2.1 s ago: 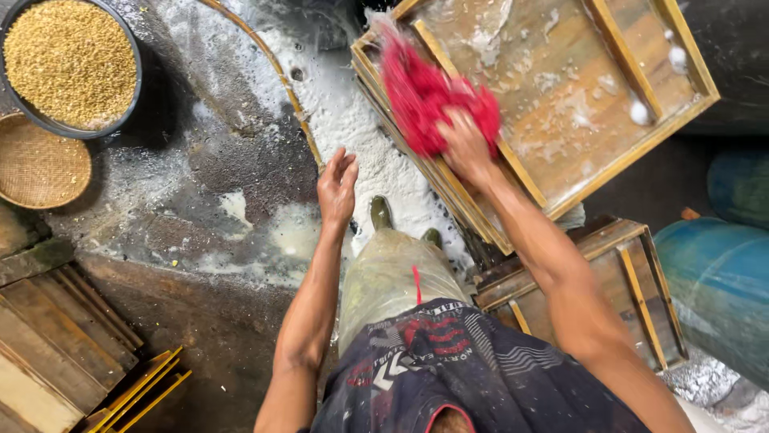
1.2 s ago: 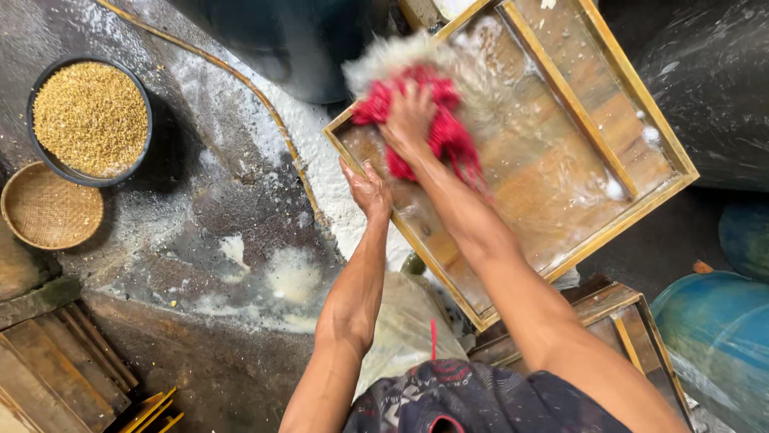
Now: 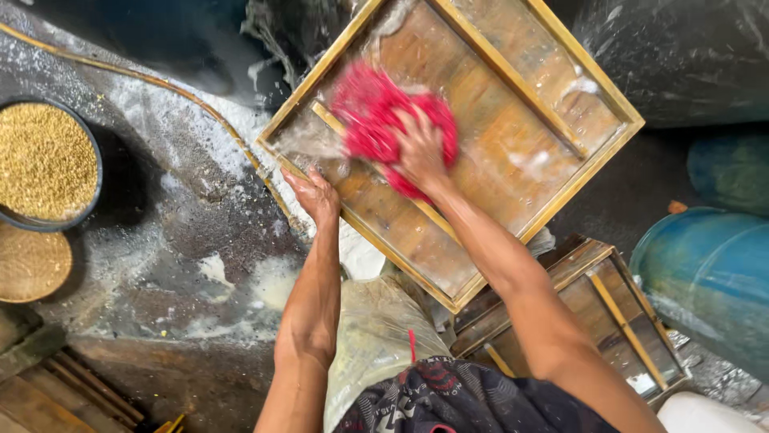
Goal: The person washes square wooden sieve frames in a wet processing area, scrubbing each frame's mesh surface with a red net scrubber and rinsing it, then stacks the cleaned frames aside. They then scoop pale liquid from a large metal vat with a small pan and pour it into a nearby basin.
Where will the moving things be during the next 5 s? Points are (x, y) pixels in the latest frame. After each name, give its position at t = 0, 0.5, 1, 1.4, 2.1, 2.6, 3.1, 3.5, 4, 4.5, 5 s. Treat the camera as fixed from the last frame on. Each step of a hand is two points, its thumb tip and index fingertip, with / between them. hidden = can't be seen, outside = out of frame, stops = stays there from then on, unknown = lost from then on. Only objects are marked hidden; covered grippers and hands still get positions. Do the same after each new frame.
red net scrubber: (394, 126) (483, 97) (451, 138) (482, 109) (569, 131) (452, 30) (512, 78) (515, 146) (571, 353) stops
square light wooden frame: (452, 126) (452, 126) (452, 126) (452, 126) (452, 126) (452, 126) (452, 126) (452, 126) (448, 121) (479, 205) (522, 285)
left hand: (313, 169)/(281, 163) (306, 152)/(275, 151) (305, 146)/(273, 147) (306, 154)/(274, 153) (300, 157)/(267, 156) (298, 177)/(270, 175) (305, 166)/(274, 162) (296, 132)/(252, 123) (318, 94)/(277, 99) (345, 208)/(319, 216) (418, 273)/(413, 274)
right hand: (388, 154)/(392, 127) (448, 104)/(466, 58) (445, 179)/(440, 142) (449, 106)/(468, 64) (554, 143)/(605, 117) (424, 27)/outside (506, 108)/(534, 63) (547, 163)/(562, 133) (473, 236)/(470, 232) (527, 298)/(518, 285) (556, 361)/(544, 354)

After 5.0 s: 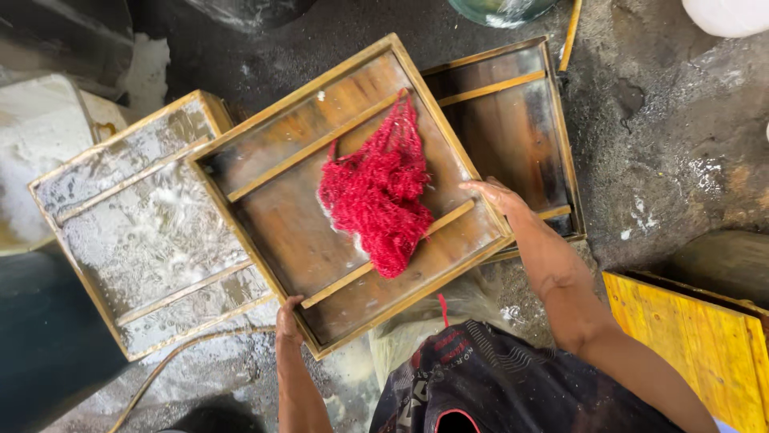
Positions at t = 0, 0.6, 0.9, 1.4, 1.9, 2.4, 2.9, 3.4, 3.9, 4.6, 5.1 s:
red net scrubber: (379, 192) (379, 192) (379, 192) (379, 192) (379, 192) (379, 192) (398, 187) (289, 225) (241, 266) (317, 232) (210, 283)
square light wooden frame: (351, 198) (438, 164) (458, 143) (452, 144) (469, 176) (470, 155) (467, 140) stops
left hand: (298, 290)/(305, 291) (360, 236)/(365, 238) (377, 217)/(380, 223) (394, 263)/(392, 262) (394, 264)/(395, 266) (401, 263)/(397, 263) (337, 248)/(328, 239) (264, 283)/(256, 277) (289, 390)/(290, 388) (276, 371)/(275, 367) (266, 383)/(265, 378)
right hand: (459, 187)/(473, 184) (548, 172)/(554, 171) (572, 164)/(572, 168) (578, 211)/(572, 212) (585, 224)/(578, 219) (566, 213)/(602, 193) (391, 190)/(384, 181) (287, 248)/(264, 234) (226, 290)/(221, 293) (311, 249)/(293, 257) (180, 315)/(184, 311)

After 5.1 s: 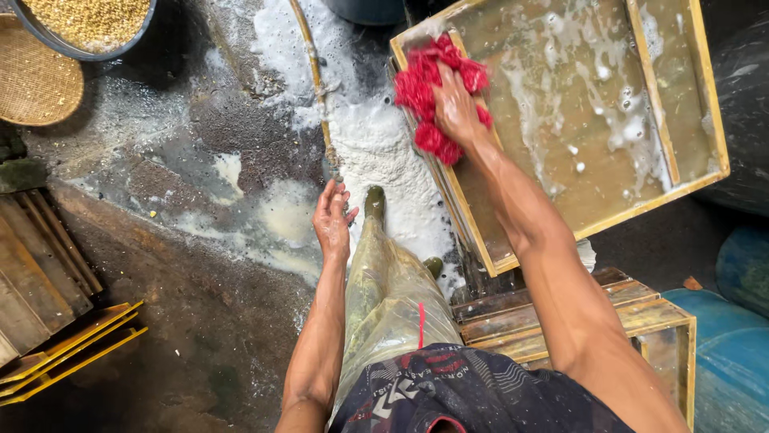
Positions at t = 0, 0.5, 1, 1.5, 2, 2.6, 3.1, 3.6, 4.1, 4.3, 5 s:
red net scrubber: (440, 96) (486, 202) (513, 191) (472, 65) (592, 170) (520, 143) (562, 48) (593, 170) (534, 50) (678, 70) outside
left hand: (338, 198)/(333, 184) (408, 192)/(403, 175) (379, 208)/(372, 196) (415, 109)/(408, 82) (463, 99)/(455, 58) (448, 92)/(447, 58) (448, 92)/(447, 56) (451, 89)/(449, 53) (448, 87)/(446, 52) (447, 88)/(443, 54) (440, 87)/(436, 51)
right hand: (433, 89)/(428, 84) (489, 205)/(478, 186) (492, 192)/(516, 163) (449, 94)/(475, 59) (563, 153)/(627, 162) (509, 172)/(513, 148) (533, 80)/(554, 38) (545, 201)/(583, 169) (537, 62)/(539, 42) (629, 102)/(675, 81) (567, 3)/outside

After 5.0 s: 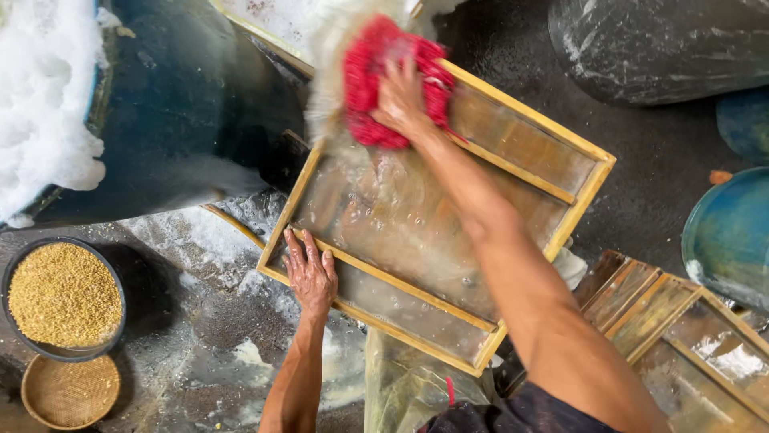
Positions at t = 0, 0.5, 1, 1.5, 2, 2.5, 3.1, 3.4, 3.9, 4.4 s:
red net scrubber: (394, 84) (518, 158) (491, 210) (491, 210) (491, 210) (483, 222) (489, 294) stops
square light wooden frame: (433, 210) (433, 210) (429, 202) (425, 209) (470, 247) (474, 240) (451, 266) (451, 262) (479, 294) (573, 338)
left hand: (327, 252)/(305, 231) (328, 249)/(304, 227) (299, 208)/(274, 203) (309, 216)/(285, 224) (396, 199)/(366, 171) (491, 229)/(473, 195) (366, 210)/(334, 189) (366, 202)/(354, 208) (373, 204)/(369, 211) (462, 235)/(461, 242)
right hand: (376, 120)/(386, 86) (507, 186)/(525, 154) (541, 241)/(559, 229) (496, 297)/(492, 296) (539, 361)/(543, 348) (525, 363)/(528, 347) (496, 362)/(490, 353) (519, 332)/(509, 326) (533, 359)/(532, 350) (626, 395)/(612, 393)

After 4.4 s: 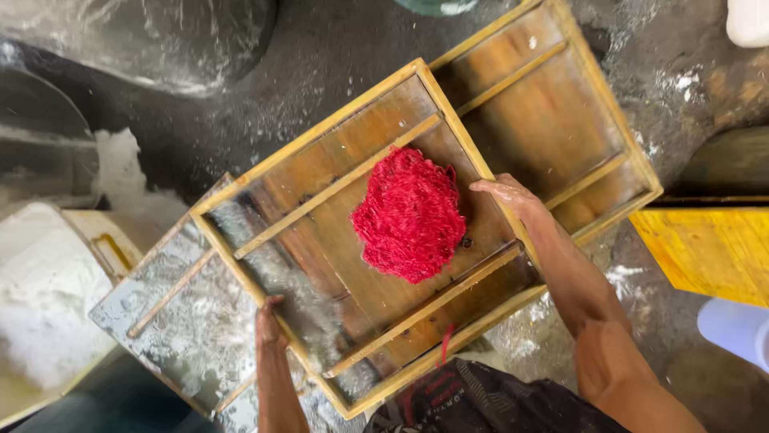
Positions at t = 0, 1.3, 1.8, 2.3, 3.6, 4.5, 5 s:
red net scrubber: (408, 214) (408, 214) (408, 214) (408, 214) (348, 257) (279, 330) (320, 222)
square light wooden frame: (379, 241) (476, 114) (484, 149) (509, 162) (469, 114) stops
left hand: (273, 292)/(283, 291) (444, 269)/(436, 263) (436, 279)/(439, 279) (451, 295)/(452, 291) (386, 353)/(373, 349) (383, 400)/(383, 391) (411, 393)/(411, 388)
right hand: (475, 189)/(486, 187) (626, 149)/(625, 138) (616, 145)/(602, 147) (628, 159)/(618, 156) (358, 278)/(338, 283) (285, 358)/(274, 375) (330, 260)/(309, 249)

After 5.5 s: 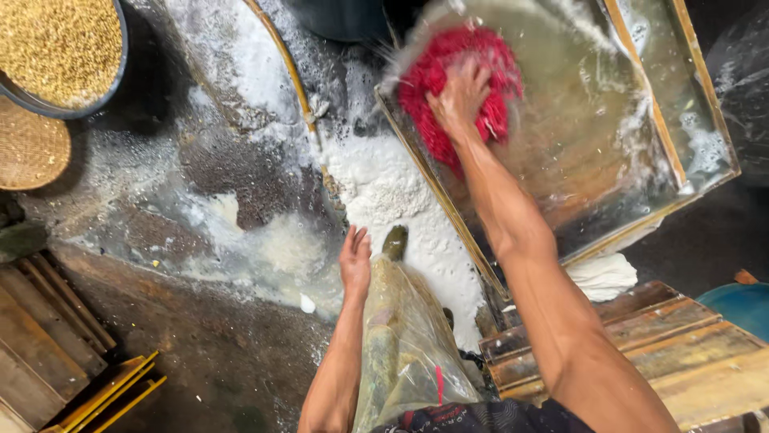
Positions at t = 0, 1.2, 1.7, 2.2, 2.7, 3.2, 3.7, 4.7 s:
red net scrubber: (461, 91) (500, 63) (591, 107) (579, 101) (646, 175) (648, 65) (618, 37) (550, 150)
square dark wooden frame: (559, 108) (559, 108) (559, 108) (559, 108) (559, 108) (559, 108) (559, 108) (567, 124)
left hand: (368, 234)/(352, 219) (446, 134)/(429, 100) (440, 132)/(423, 92) (444, 133)/(424, 94) (437, 132)/(417, 92) (436, 138)/(417, 98) (441, 130)/(420, 87) (447, 77)/(419, 32)
right hand: (428, 99)/(449, 77) (456, 90)/(479, 57) (562, 147)/(588, 115) (525, 110)/(565, 83) (626, 192)/(655, 174) (582, 71)/(628, 29) (579, 88)/(620, 49) (581, 238)/(594, 240)

